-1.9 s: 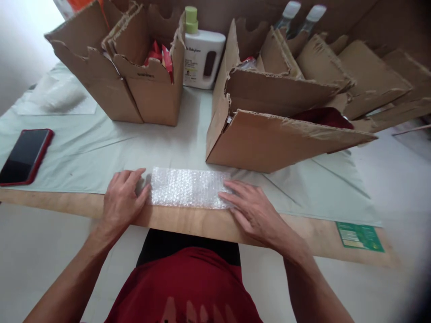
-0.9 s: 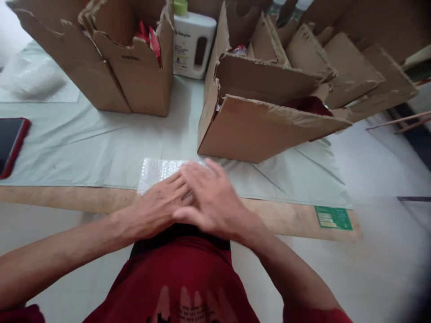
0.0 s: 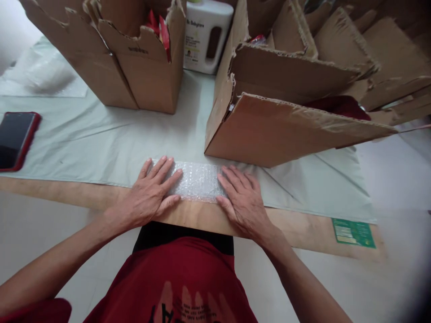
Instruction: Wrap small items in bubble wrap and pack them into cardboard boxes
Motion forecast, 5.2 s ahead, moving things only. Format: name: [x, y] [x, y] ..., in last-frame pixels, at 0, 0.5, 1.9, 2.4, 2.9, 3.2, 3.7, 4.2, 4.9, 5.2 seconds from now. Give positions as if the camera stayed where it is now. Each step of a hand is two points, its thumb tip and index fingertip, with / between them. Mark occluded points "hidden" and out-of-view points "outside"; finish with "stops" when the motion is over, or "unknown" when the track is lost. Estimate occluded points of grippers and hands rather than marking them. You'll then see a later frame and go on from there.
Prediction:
short bubble wrap strip: [195, 180] [191, 180] [189, 179] [187, 178] [185, 174] [186, 175] [187, 176] [199, 181] [198, 178] [195, 185]
left hand: [178, 195]/[182, 173] [185, 193]/[188, 172] [185, 193]/[187, 169] [180, 193]/[179, 166] [179, 190]/[181, 167] [177, 187]/[180, 167] [184, 193]/[180, 167] [174, 184]/[176, 165] [157, 190]/[160, 191] [169, 195]/[181, 181]
right hand: [214, 194]/[211, 175] [217, 200]/[212, 183] [190, 200]/[193, 176] [172, 199]/[158, 189] [171, 204]/[151, 197] [172, 211]/[147, 203] [189, 194]/[182, 193] [232, 181]/[224, 176] [246, 199]/[234, 201] [221, 198]/[213, 186]

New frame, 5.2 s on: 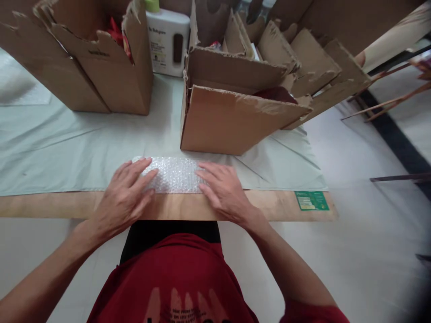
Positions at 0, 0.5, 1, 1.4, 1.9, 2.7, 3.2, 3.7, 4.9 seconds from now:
short bubble wrap strip: [173, 175] [174, 173] [174, 180] [157, 181] [151, 170] [146, 169] [148, 173] [146, 171] [247, 188]
left hand: [148, 188]/[159, 173] [155, 186]/[162, 176] [137, 175]/[133, 176] [140, 155]/[139, 131] [136, 197]/[142, 190] [134, 189]/[138, 178] [137, 188]/[141, 174] [124, 180]/[124, 172] [206, 116]/[221, 83]
right hand: [198, 184]/[190, 174] [220, 173]/[215, 169] [205, 181]/[203, 168] [178, 205]/[166, 190] [180, 194]/[175, 186] [162, 181]/[155, 177] [159, 183]/[154, 181] [159, 173]/[154, 171] [266, 187]/[259, 184]

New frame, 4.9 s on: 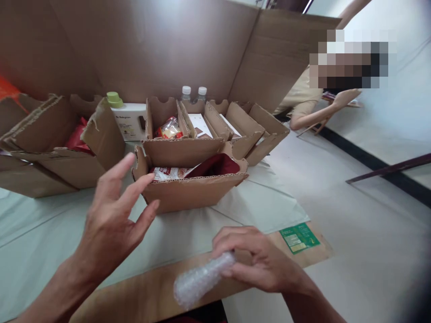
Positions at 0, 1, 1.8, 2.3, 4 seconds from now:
short bubble wrap strip: [203, 278] [184, 189] hidden hidden [130, 203]
cardboard box with maroon and white packets: [189, 178] [187, 185] [186, 179] [110, 213] [143, 195]
left hand: [152, 204]/[156, 182] [153, 215]/[161, 209] [158, 199]/[148, 172] [74, 250]/[76, 228] unknown
right hand: [221, 273]/[215, 268] [200, 181]/[202, 187] [219, 188]/[216, 179] [178, 229]/[180, 197] [165, 232]/[170, 230]

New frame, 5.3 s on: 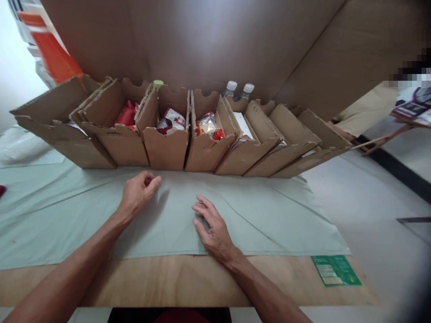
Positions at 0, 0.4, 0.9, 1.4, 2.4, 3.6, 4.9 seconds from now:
long bubble wrap strip: hidden hidden hidden hidden hidden [20, 160] [151, 243]
cardboard box with red snack bags: [121, 126] [121, 126] [108, 124] [132, 227] [194, 174] [188, 175] [188, 175]
left hand: [159, 176]/[154, 182] [156, 242]/[164, 230] [125, 250]/[130, 240] [95, 254]/[54, 232] [158, 211]/[150, 185] [13, 170]/[15, 172] [124, 258]/[121, 266]
right hand: [196, 219]/[189, 208] [190, 215]/[179, 210] [121, 135]/[115, 135] [217, 232]/[205, 226] [214, 212]/[215, 203] unknown

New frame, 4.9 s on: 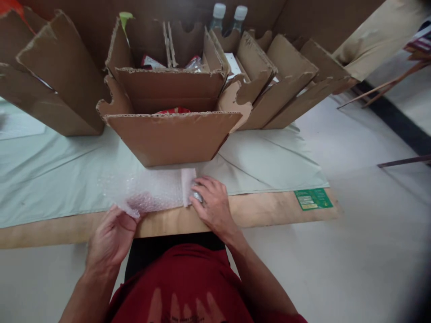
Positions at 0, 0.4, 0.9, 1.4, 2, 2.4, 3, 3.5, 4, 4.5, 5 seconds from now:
long bubble wrap strip: [152, 190] [153, 192] [162, 191] [174, 187] [176, 187] [171, 186] [130, 208] [124, 191] [121, 168] [119, 170] [117, 172]
left hand: [128, 200]/[127, 207] [118, 202]/[101, 184] [116, 197]/[98, 176] [118, 192]/[96, 171] [149, 190]/[151, 186] [125, 191]/[115, 187] [73, 158]/[71, 151] [90, 206]/[105, 185] [106, 195]/[106, 186] [108, 205]/[98, 185] [108, 208]/[112, 196]
right hand: [188, 195]/[186, 189] [173, 196]/[186, 185] [210, 186]/[206, 187] [238, 186]/[245, 175] [211, 188]/[207, 179] [223, 177]/[222, 168] [173, 242]/[157, 219] [140, 229]/[133, 218] [138, 206]/[137, 180] [137, 199]/[131, 201] [138, 195]/[135, 198]

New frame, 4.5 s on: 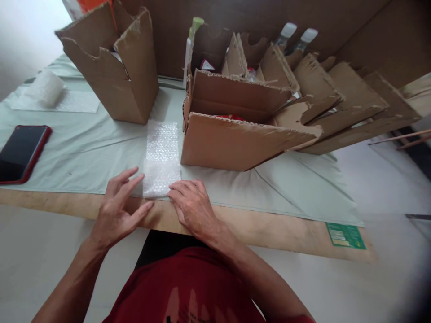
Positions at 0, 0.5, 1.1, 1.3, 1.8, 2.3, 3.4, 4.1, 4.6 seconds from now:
long bubble wrap strip: [162, 163] [161, 164] [162, 174] [161, 180] [160, 180] [160, 176] [323, 186] [279, 146] [265, 133]
cardboard box with red snack bags: [239, 126] [239, 126] [239, 126] [239, 126] [239, 126] [239, 126] [239, 126] [243, 133] [226, 135]
left hand: [150, 195]/[147, 174] [148, 197]/[155, 187] [149, 198]/[146, 181] [147, 204]/[152, 193] [150, 198]/[153, 181] [141, 182]/[136, 172] [205, 144]/[220, 121] [206, 153]/[220, 145] [197, 157]/[183, 127]
right hand: [173, 195]/[167, 195] [175, 191]/[170, 193] [172, 200]/[165, 195] [172, 200]/[165, 195] [170, 195]/[162, 186] [169, 188]/[163, 179] [362, 182]/[344, 176] [261, 125]/[259, 129] [271, 162]/[278, 138]

